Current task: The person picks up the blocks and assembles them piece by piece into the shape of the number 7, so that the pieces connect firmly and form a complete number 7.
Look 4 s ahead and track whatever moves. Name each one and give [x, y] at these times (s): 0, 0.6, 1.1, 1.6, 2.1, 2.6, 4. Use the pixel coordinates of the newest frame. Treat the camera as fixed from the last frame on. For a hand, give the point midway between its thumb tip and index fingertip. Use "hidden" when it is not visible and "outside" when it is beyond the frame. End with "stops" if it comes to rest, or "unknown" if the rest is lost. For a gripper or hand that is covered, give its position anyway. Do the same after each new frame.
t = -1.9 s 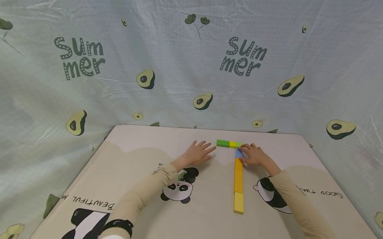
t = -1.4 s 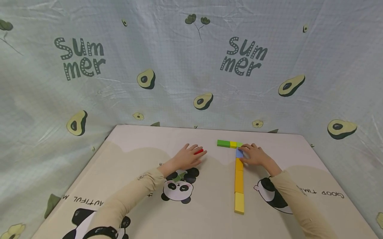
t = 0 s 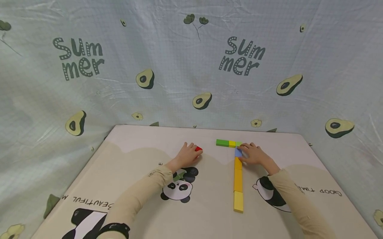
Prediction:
red rectangular block: [197, 150] [197, 149] [198, 149] [199, 151] [200, 149] [203, 145] [210, 144]
left hand: [197, 154] [198, 153] [198, 152] [195, 149] [196, 148] [200, 143] [207, 142]

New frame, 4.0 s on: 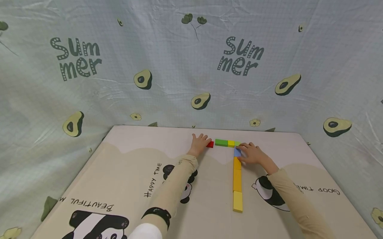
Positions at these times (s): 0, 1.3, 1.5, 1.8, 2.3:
left hand: [205, 142] [201, 149] [201, 148] [202, 148] [204, 146]

